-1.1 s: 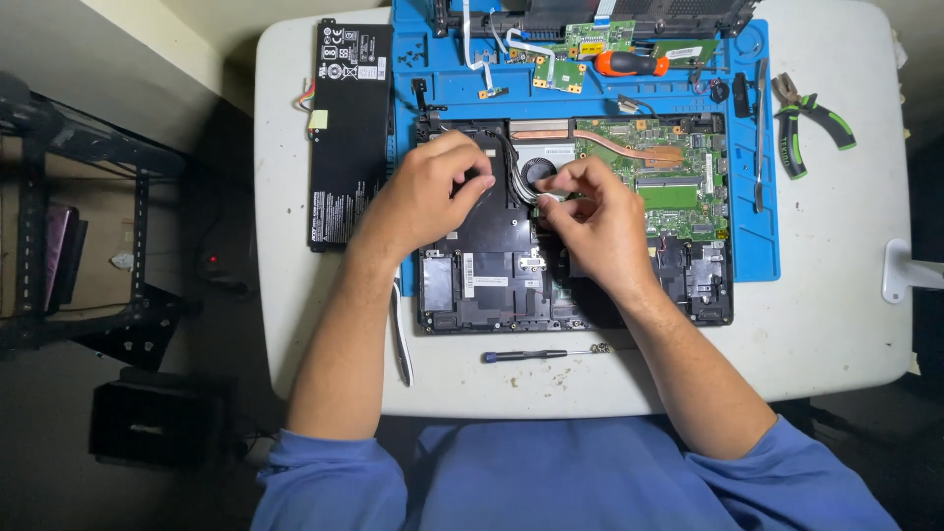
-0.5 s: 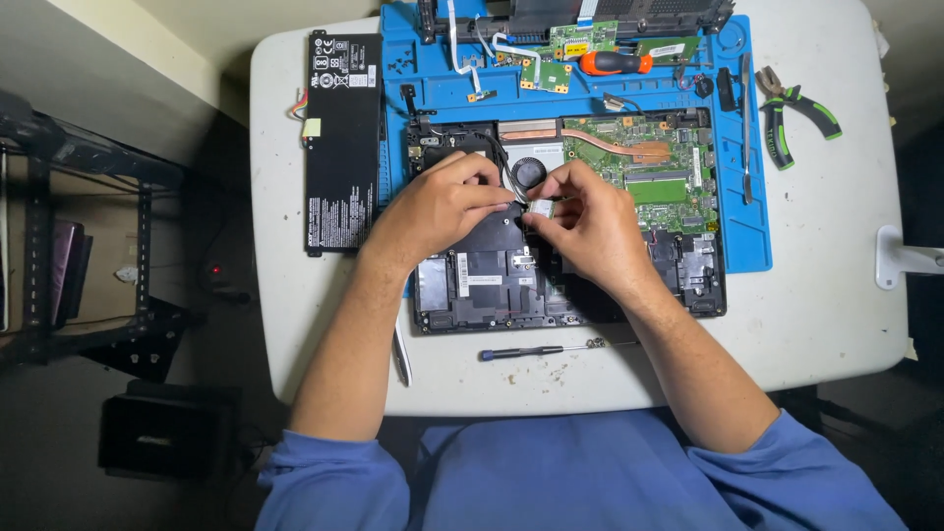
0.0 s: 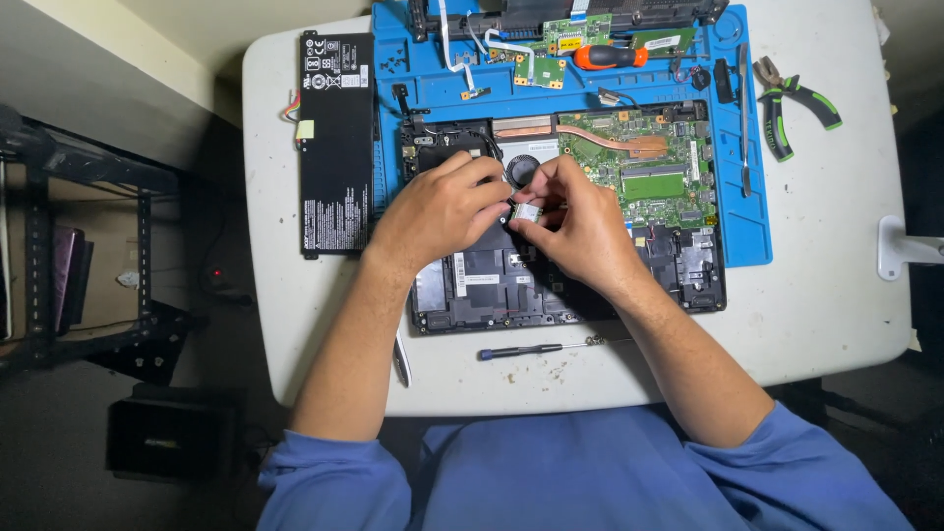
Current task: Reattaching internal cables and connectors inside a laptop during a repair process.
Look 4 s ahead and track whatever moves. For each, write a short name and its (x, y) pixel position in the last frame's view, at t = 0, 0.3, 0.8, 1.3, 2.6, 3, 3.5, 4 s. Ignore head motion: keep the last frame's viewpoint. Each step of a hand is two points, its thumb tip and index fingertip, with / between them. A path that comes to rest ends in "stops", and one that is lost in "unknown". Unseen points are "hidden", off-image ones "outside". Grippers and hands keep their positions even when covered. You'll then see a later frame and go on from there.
left hand: (506, 202)/(503, 199) (505, 202)/(510, 198) (489, 204)/(486, 206) (497, 197)/(499, 198) (506, 229)/(515, 218) (502, 225)/(512, 213) (507, 228)/(517, 216) (508, 228)/(510, 220)
right hand: (513, 224)/(538, 191) (519, 223)/(541, 192) (514, 224)/(529, 197) (505, 231)/(510, 205) (532, 226)/(546, 202) (521, 229)/(529, 215) (524, 225)/(536, 211) (527, 230)/(534, 209)

